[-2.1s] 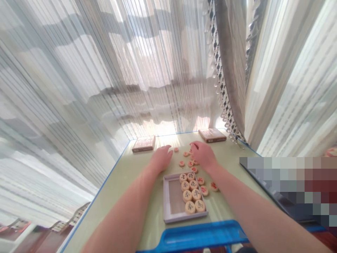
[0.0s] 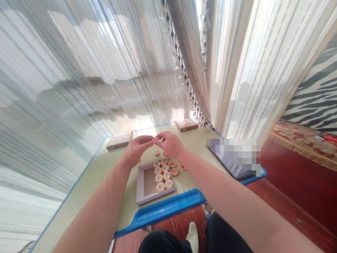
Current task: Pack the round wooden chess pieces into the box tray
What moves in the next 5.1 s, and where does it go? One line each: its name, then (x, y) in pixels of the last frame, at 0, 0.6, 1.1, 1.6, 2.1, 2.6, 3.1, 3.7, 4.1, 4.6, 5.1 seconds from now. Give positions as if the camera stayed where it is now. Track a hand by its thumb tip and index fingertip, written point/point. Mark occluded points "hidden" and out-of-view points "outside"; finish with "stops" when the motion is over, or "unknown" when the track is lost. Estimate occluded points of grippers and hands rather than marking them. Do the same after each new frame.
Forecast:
round wooden chess piece with red character: (154, 140) (153, 141) (155, 141) (155, 140) (155, 142) (147, 155) (144, 165) (142, 175) stops
left hand: (154, 142)/(153, 138) (154, 143)/(153, 138) (155, 143)/(156, 139) (154, 141)/(154, 138) (155, 143)/(157, 139) (145, 155)/(149, 150) (136, 175)/(141, 170) (136, 175)/(143, 168) (136, 175)/(143, 168) (135, 176)/(142, 169) (135, 176)/(142, 171)
right hand: (153, 141)/(156, 139) (154, 144)/(156, 141) (156, 143)/(156, 140) (157, 143)/(157, 138) (155, 144)/(158, 140) (148, 155)/(152, 151) (147, 176)/(150, 173) (141, 177)/(146, 176) (142, 176)/(148, 175) (142, 171)/(144, 167) (142, 176)/(147, 176)

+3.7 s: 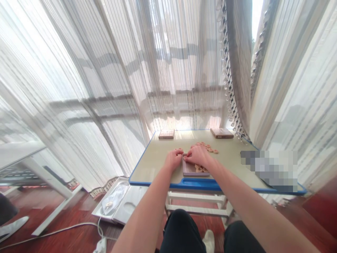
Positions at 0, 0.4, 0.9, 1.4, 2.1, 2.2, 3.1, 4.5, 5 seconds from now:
left hand: (180, 156)/(185, 154) (180, 157)/(185, 154) (180, 157)/(184, 154) (179, 157)/(183, 155) (180, 157)/(184, 155) (180, 157)/(184, 155) (179, 157)/(184, 154) (180, 156)/(183, 154) (173, 149)/(174, 147)
right hand: (185, 157)/(188, 159) (186, 157)/(189, 159) (186, 154)/(187, 153) (186, 157)/(188, 159) (185, 157)/(187, 158) (186, 156)/(187, 158) (186, 156)/(186, 158) (202, 144)/(199, 144) unknown

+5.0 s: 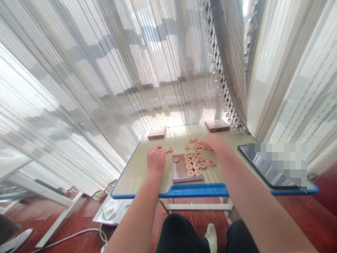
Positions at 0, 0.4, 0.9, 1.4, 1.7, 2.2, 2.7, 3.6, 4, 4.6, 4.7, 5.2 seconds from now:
round wooden chess piece with red character: (203, 165) (203, 165) (203, 165) (203, 165) (203, 165) (203, 165) (203, 165) (203, 160) (202, 153) (204, 147) stops
round wooden chess piece with red character: (201, 160) (201, 160) (201, 160) (201, 160) (201, 160) (201, 160) (201, 160) (201, 156) (198, 150) (200, 146) (199, 147) hidden

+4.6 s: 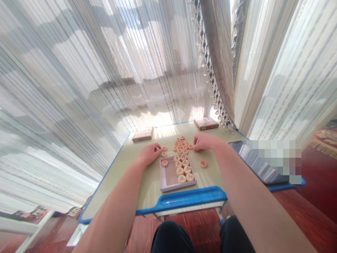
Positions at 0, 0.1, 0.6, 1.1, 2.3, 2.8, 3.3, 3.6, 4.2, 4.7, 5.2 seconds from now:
round wooden chess piece with red character: hidden hidden hidden (182, 141) (168, 143) (169, 141) (168, 142) (166, 139) (165, 140) (163, 167) (163, 168)
left hand: (162, 150)/(160, 150) (162, 150)/(161, 150) (161, 150)/(161, 150) (164, 146)/(167, 145) (169, 141)/(172, 141) (168, 142)/(169, 141) (166, 141)/(168, 140) (167, 139)/(168, 137) (165, 139)/(165, 137) (155, 153)/(159, 151) (159, 162)/(162, 160)
right hand: (196, 151)/(194, 146) (195, 150)/(195, 148) (188, 144)/(188, 141) (183, 143)/(182, 143) (171, 143)/(169, 143) (170, 142)/(167, 138) (169, 144)/(168, 140) (168, 141)/(166, 139) (170, 141)/(169, 139) (167, 168)/(168, 166) (166, 172)/(166, 170)

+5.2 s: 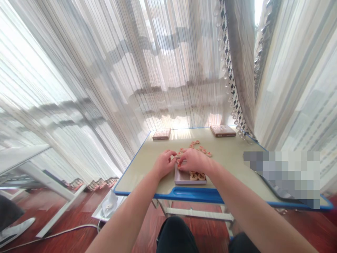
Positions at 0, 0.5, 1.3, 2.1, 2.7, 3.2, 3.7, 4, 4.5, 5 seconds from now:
right hand: (181, 168)/(180, 166) (180, 167)/(180, 167) (185, 159)/(181, 162) (183, 164)/(182, 167) (184, 163)/(182, 163) (190, 150)/(187, 148) (216, 169)/(213, 161) (216, 170)/(212, 162) (215, 170)/(212, 165) (203, 145)/(198, 144)

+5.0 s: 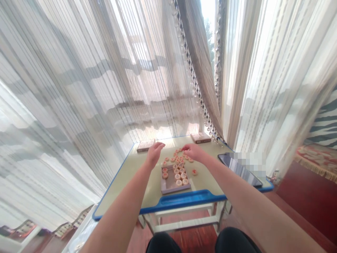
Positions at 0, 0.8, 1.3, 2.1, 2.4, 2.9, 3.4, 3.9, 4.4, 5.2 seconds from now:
round wooden chess piece: hidden hidden hidden (179, 157) (175, 153) (173, 152) (172, 152) (169, 156) (166, 167) (166, 169)
left hand: (162, 145)/(164, 147) (173, 155)/(174, 157) (173, 153)/(175, 157) (171, 150)/(173, 154) (173, 152)/(172, 152) (174, 155)/(174, 151) (173, 153)/(173, 151) (169, 159)/(170, 156) (160, 171)/(164, 168) (159, 171)/(166, 171)
right hand: (185, 154)/(182, 153) (176, 157)/(180, 158) (178, 154)/(179, 156) (179, 156)/(181, 156) (175, 154)/(177, 154) (174, 154)/(174, 152) (173, 153)/(174, 151) (170, 159)/(170, 157) (167, 170)/(169, 168) (167, 172)/(167, 171)

